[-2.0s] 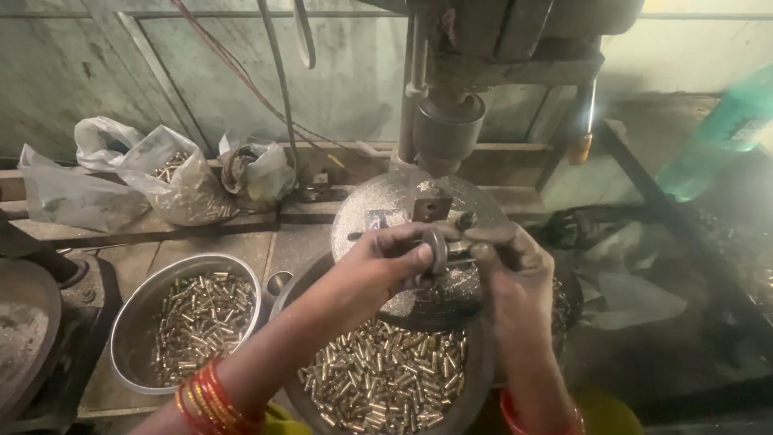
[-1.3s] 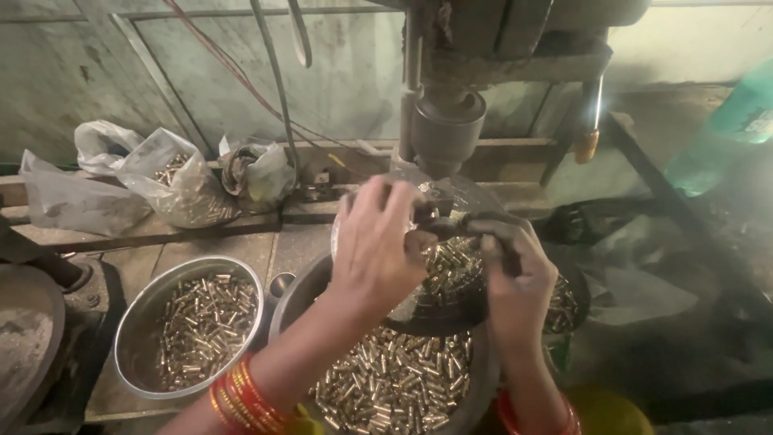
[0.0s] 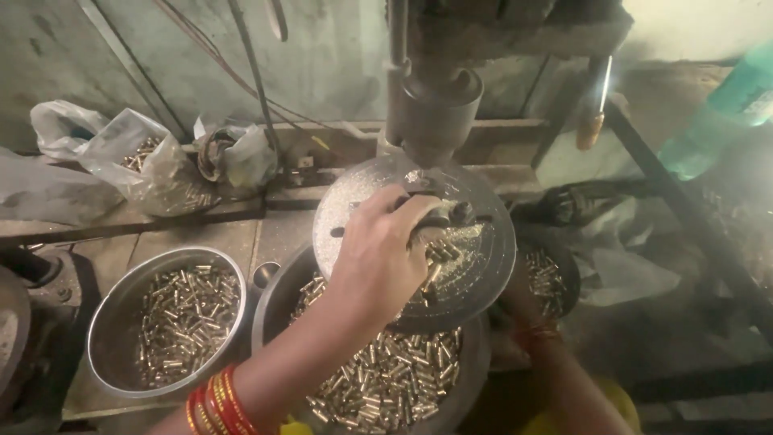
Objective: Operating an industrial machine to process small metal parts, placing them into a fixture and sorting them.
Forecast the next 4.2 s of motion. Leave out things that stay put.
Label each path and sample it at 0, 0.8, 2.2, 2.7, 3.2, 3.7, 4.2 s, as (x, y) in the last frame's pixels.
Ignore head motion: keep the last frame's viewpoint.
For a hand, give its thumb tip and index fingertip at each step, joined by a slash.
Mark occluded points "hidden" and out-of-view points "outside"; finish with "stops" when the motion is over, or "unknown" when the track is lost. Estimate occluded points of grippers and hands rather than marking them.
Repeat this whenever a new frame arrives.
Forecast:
round metal pin holder: (423, 222) (441, 236) (405, 225) (408, 217) (417, 216) (400, 219) (408, 236)
wood-tipped drill press lever: (591, 128) (591, 128) hidden (564, 122) stops
left hand: (422, 238)/(436, 203) (440, 242)/(456, 220) (425, 230)/(398, 172) (410, 220)/(404, 184) (427, 228)/(429, 197) (395, 224)/(411, 208) (404, 238)/(423, 221)
right hand: (505, 240)/(504, 239) (491, 236)/(490, 220) (538, 43)/(572, 11) (515, 112)/(518, 111) (502, 255)/(500, 248) (521, 221)/(509, 209) (444, 225)/(440, 211)

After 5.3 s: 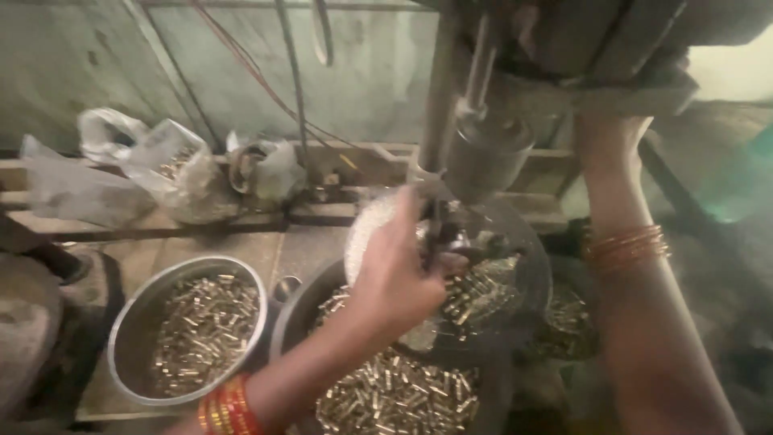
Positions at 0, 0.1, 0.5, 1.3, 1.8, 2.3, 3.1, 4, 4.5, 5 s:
round metal pin holder: (442, 253) (434, 242) (456, 232) (433, 243) (458, 249) (453, 235) (424, 234) (422, 244) (453, 252) (445, 233)
brass pin: hidden hidden hidden (552, 251) (484, 254) hidden hidden hidden hidden hidden
left hand: (455, 257)/(431, 201) (439, 245)/(429, 191) (450, 246)/(464, 209) (435, 255)/(451, 230) (454, 246)/(473, 243) (441, 239)/(449, 230) (431, 236)/(406, 187) (429, 259)/(437, 240) (450, 254)/(471, 234) (430, 246)/(445, 220)
right hand: (573, 64)/(630, 26) (565, 67)/(603, 36) (531, 224)/(524, 224) (564, 257)/(563, 246) (502, 259)/(502, 241) (488, 254)/(487, 236) (576, 79)/(589, 50) (535, 276)/(532, 269) (491, 247)/(491, 235) (493, 243)/(488, 227)

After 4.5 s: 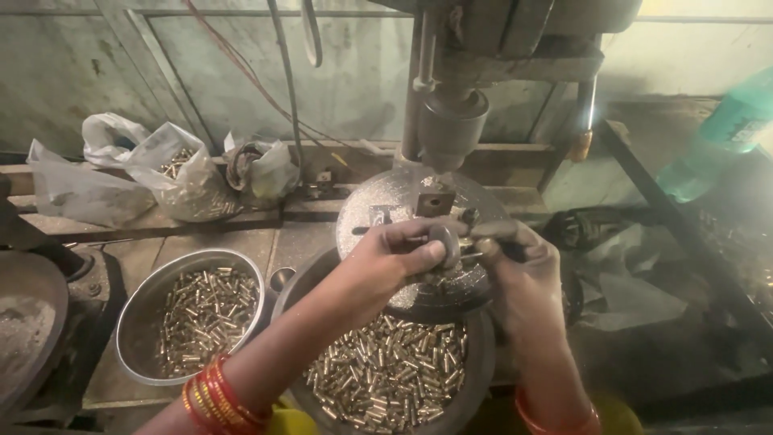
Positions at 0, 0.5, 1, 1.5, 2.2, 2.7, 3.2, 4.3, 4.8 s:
round metal pin holder: (443, 247) (435, 229) (428, 234) (436, 231) (423, 243) (436, 243) (436, 229) (436, 237) (454, 234)
wood-tipped drill press lever: (582, 144) (582, 144) (584, 140) (586, 135) (599, 149) stops
left hand: (440, 248)/(460, 229) (421, 242)/(435, 216) (436, 238)/(416, 179) (436, 229)/(414, 190) (420, 259)/(438, 237) (435, 247)/(453, 229) (434, 237)/(437, 217) (435, 242)/(443, 220) (456, 243)/(463, 218)
right hand: (480, 241)/(479, 230) (481, 238)/(476, 222) (558, 91)/(568, 65) (549, 107)/(575, 106) (529, 280)/(524, 268) (467, 240)/(468, 229) (487, 234)/(481, 216) (534, 181)/(532, 171) (512, 300)/(511, 295)

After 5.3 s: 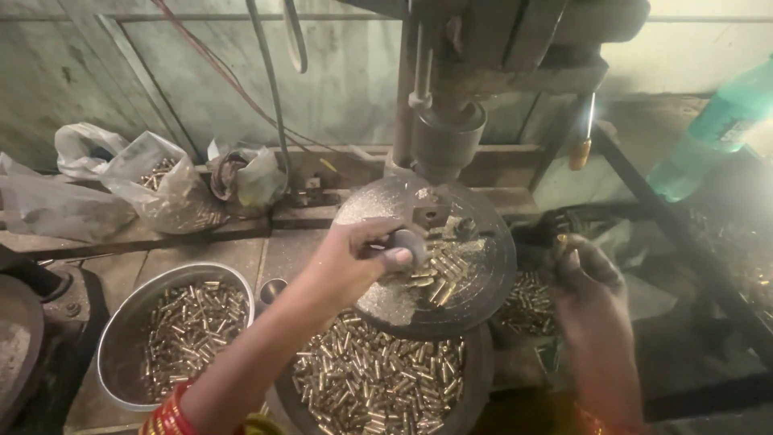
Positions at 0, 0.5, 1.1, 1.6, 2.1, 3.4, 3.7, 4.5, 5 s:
round metal pin holder: (406, 249) (429, 247) (427, 257) (435, 240) (418, 243) (400, 251) (427, 250) (421, 235) (400, 222)
brass pin: (562, 243) (468, 243) (454, 262) hidden hidden hidden hidden hidden hidden
left hand: (410, 259)/(424, 240) (426, 249)/(449, 232) (425, 256)/(446, 249) (414, 250)/(434, 233) (413, 256)/(409, 189) (406, 266)/(417, 232) (426, 255)/(446, 230) (416, 247)/(420, 228) (395, 230)/(391, 159)
right hand: (574, 253)/(567, 237) (480, 251)/(478, 234) (477, 259)/(465, 240) (478, 246)/(473, 232) (540, 98)/(562, 61) (526, 264)/(530, 256) (498, 250)/(505, 241) (468, 236)/(464, 221) (553, 166)/(584, 150)

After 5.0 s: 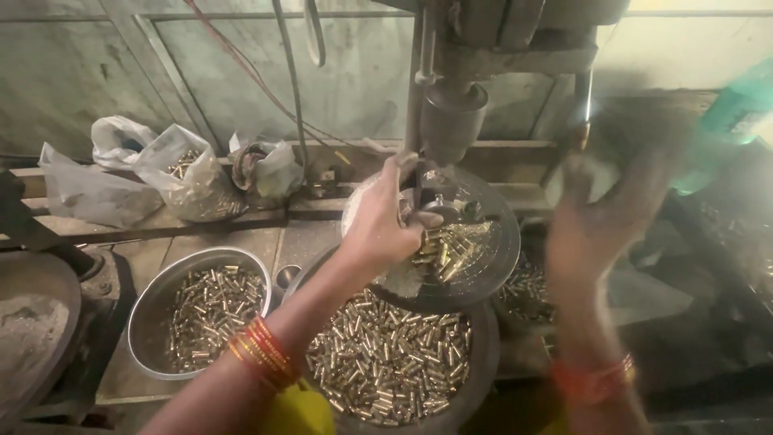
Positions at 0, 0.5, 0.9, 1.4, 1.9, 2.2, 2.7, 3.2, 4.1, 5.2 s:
round metal pin holder: (420, 214) (431, 247) (444, 232) (455, 237) (421, 256) (449, 252) (442, 240) (420, 231) (447, 233) (435, 260)
brass pin: hidden hidden hidden hidden (548, 248) (479, 256) hidden hidden hidden hidden
left hand: (415, 222)/(412, 153) (431, 254)/(422, 189) (432, 236)/(449, 210) (442, 250)/(464, 220) (424, 258)/(440, 239) (445, 254)/(461, 234) (436, 248)/(441, 243) (431, 234)/(410, 170) (439, 245)/(451, 211) (434, 268)/(448, 251)
right hand: (574, 160)/(605, 144) (540, 75)/(552, 52) (540, 222)/(540, 227) (502, 298)/(504, 288) (555, 256)/(554, 242) (485, 254)/(482, 236) (492, 246)/(484, 231) (559, 195)/(586, 180) (514, 251)/(512, 248) (476, 260)/(470, 241)

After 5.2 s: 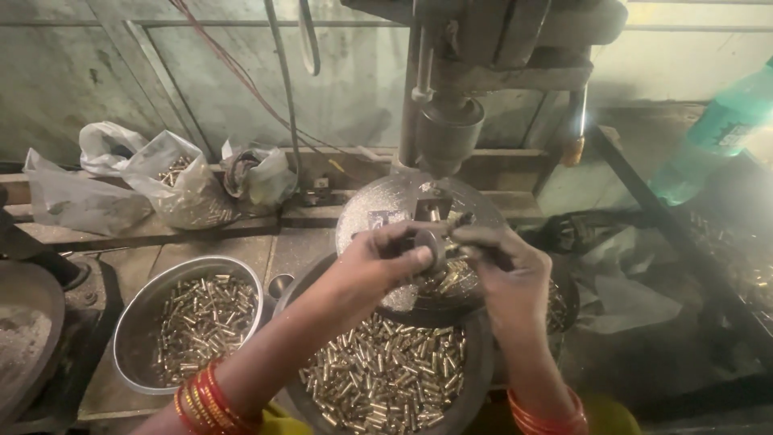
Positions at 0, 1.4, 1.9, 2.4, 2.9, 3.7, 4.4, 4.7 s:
round metal pin holder: (429, 250) (423, 224) (427, 218) (444, 232) (415, 233) (417, 245) (437, 233) (439, 235)
wood-tipped drill press lever: (574, 150) (573, 113) (578, 130) (582, 147) stops
left hand: (429, 257)/(442, 242) (435, 227)/(412, 164) (433, 218)/(401, 169) (442, 245)/(454, 215) (421, 238)/(432, 218) (417, 249)/(423, 223) (433, 233)/(446, 216) (433, 235)/(449, 218)
right hand: (468, 251)/(461, 232) (547, 96)/(591, 58) (522, 65)/(522, 67) (489, 278)/(487, 271) (489, 280)/(484, 274) (531, 263)/(528, 247) (496, 243)/(506, 219) (495, 240)/(490, 233)

